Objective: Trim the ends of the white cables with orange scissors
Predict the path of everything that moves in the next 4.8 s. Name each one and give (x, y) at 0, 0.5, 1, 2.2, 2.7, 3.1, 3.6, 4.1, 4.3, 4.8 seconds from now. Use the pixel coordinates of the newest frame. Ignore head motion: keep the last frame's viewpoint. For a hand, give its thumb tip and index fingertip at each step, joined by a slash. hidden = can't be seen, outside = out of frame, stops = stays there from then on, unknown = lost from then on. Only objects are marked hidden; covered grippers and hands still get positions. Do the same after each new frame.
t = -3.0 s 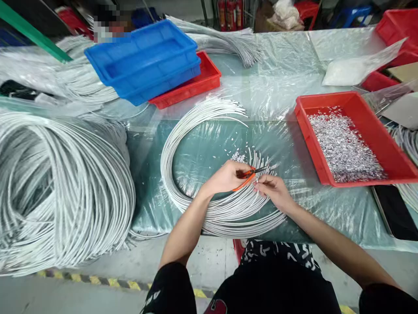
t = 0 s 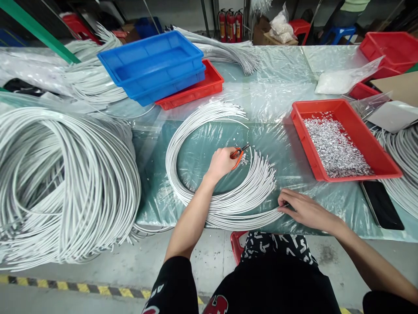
orange scissors: (239, 154) (241, 155) (247, 173) (249, 176) (249, 179) (250, 179) (249, 177) (254, 173) stops
white cable: (278, 208) (257, 186) (261, 178) (262, 180) (263, 180) (264, 180) (263, 179) stops
left hand: (241, 155)/(234, 162) (242, 156)/(232, 162) (253, 181)/(239, 178) (256, 183)/(237, 180) (256, 186)/(239, 185) (257, 186)/(240, 185) (256, 184)/(238, 183) (261, 178)/(252, 181) stops
right hand: (278, 207)/(284, 208) (258, 184)/(259, 188) (262, 172)/(257, 181) (263, 176)/(255, 184) (262, 179)/(263, 186) (261, 180)/(269, 183) (264, 176)/(260, 185) (260, 180)/(260, 188) (260, 180)/(259, 187) (260, 181)/(264, 186)

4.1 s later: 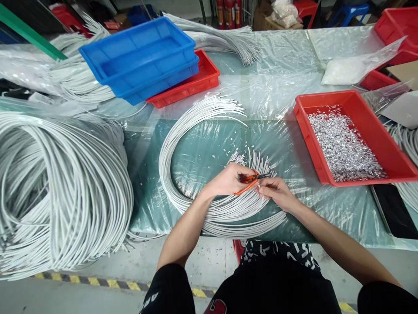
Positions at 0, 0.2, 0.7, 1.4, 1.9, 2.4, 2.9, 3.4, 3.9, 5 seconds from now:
orange scissors: (251, 180) (253, 178) (253, 180) (256, 175) (256, 174) (255, 173) (238, 157) (234, 153) (237, 156) (238, 172)
white cable: hidden hidden hidden hidden hidden hidden hidden hidden (282, 219) (257, 184)
left hand: (259, 186)/(250, 188) (261, 188)/(251, 189) (259, 186)/(248, 187) (260, 182)/(255, 184) (264, 185)/(258, 183) (260, 183)/(256, 182) (239, 159)/(231, 166) (236, 155)/(228, 162) (239, 157)/(230, 165) (244, 176)/(229, 178)
right hand: (258, 188)/(259, 195) (259, 188)/(257, 194) (258, 189)/(262, 194) (259, 183)/(262, 190) (256, 187)/(261, 190) (258, 184)/(259, 190) (257, 186)/(263, 190) (265, 187)/(280, 193) (281, 223)/(284, 220) (257, 179)/(251, 183)

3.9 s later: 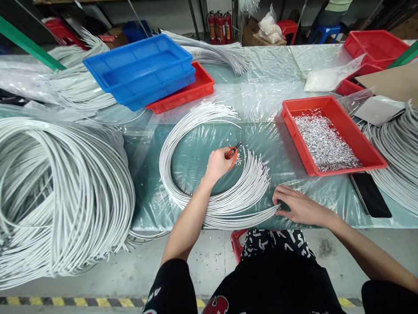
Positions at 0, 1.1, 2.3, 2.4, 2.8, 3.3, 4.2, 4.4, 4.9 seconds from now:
orange scissors: (233, 153) (235, 166) (242, 175) (242, 175) (242, 177) (243, 178) (243, 169) (248, 174) (248, 172)
white cable: (276, 207) (252, 175) (252, 177) stops
left hand: (235, 154)/(227, 161) (241, 169)/(227, 171) (247, 178)/(231, 183) (248, 179)/(231, 183) (250, 181)/(232, 183) (251, 183)/(232, 184) (252, 176)/(238, 178) (256, 181)/(246, 182) (260, 178)/(248, 181)
right hand: (275, 211)/(278, 208) (252, 171)/(247, 176) (252, 174)/(248, 180) (252, 174)/(248, 179) (254, 176)/(253, 182) (254, 178)/(262, 180) (252, 179)/(253, 186) (251, 181)/(254, 187) (255, 177)/(252, 185)

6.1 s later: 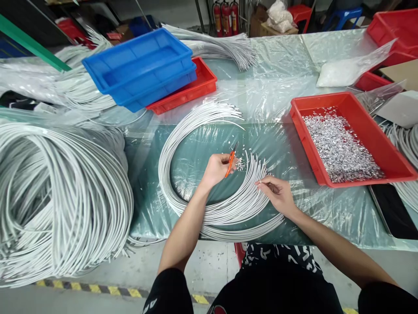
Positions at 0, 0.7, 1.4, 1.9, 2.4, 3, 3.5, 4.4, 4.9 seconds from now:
orange scissors: (231, 160) (230, 158) (232, 158) (234, 160) (235, 161) (229, 176) (240, 184) (242, 185) (243, 187)
white cable: (257, 183) (270, 197) hidden hidden hidden hidden hidden hidden hidden
white cable: hidden hidden (278, 221) (281, 222) (276, 214) (255, 182) (256, 184) stops
left hand: (241, 160)/(236, 166) (234, 158)/(230, 164) (235, 160)/(228, 167) (237, 161)/(226, 169) (237, 163)/(228, 170) (240, 179)/(221, 181) (246, 189)/(229, 193) (249, 189)/(232, 193) (250, 193)/(230, 195)
right hand: (259, 184)/(256, 188) (269, 197)/(272, 202) (279, 226)/(281, 222) (278, 228)/(284, 225) (275, 215)/(274, 212) (256, 175)/(249, 179) (255, 182)/(257, 195) (256, 182)/(258, 195) (254, 187)/(258, 195)

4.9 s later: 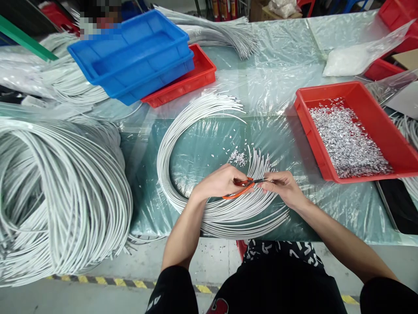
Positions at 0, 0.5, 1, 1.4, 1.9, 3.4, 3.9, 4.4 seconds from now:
orange scissors: (247, 184) (248, 183) (245, 182) (254, 176) stops
left hand: (254, 190)/(233, 192) (254, 186)/(233, 189) (252, 187)/(232, 190) (267, 184)/(258, 184) (267, 185)/(259, 181) (265, 180)/(256, 181) (262, 179)/(253, 182) (260, 181)/(251, 184)

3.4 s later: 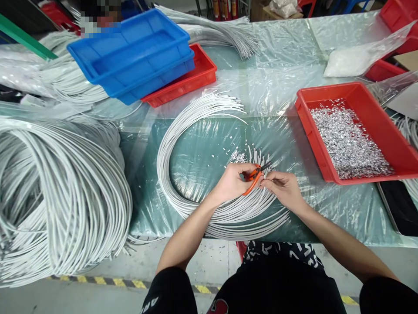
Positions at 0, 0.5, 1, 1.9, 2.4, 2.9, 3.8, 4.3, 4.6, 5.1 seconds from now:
orange scissors: (255, 174) (255, 175) (255, 177) (255, 174) (255, 176) (255, 176) (254, 173) (254, 174) (249, 168) (254, 173)
left hand: (266, 182)/(257, 182) (263, 180)/(253, 183) (261, 182)/(252, 185) (261, 180)/(250, 184) (262, 183)/(253, 185) (260, 183)/(251, 185) (259, 179)/(248, 183) (263, 182)/(250, 183) (259, 173)/(251, 177) (264, 180)/(256, 183)
right hand: (261, 182)/(262, 189) (261, 181)/(263, 188) (257, 187)/(265, 191) (257, 185)/(264, 189) (257, 187)/(264, 191) (256, 188)/(264, 191) (256, 186)/(267, 190) (258, 183)/(264, 187) (265, 177)/(259, 179) (261, 182)/(261, 187)

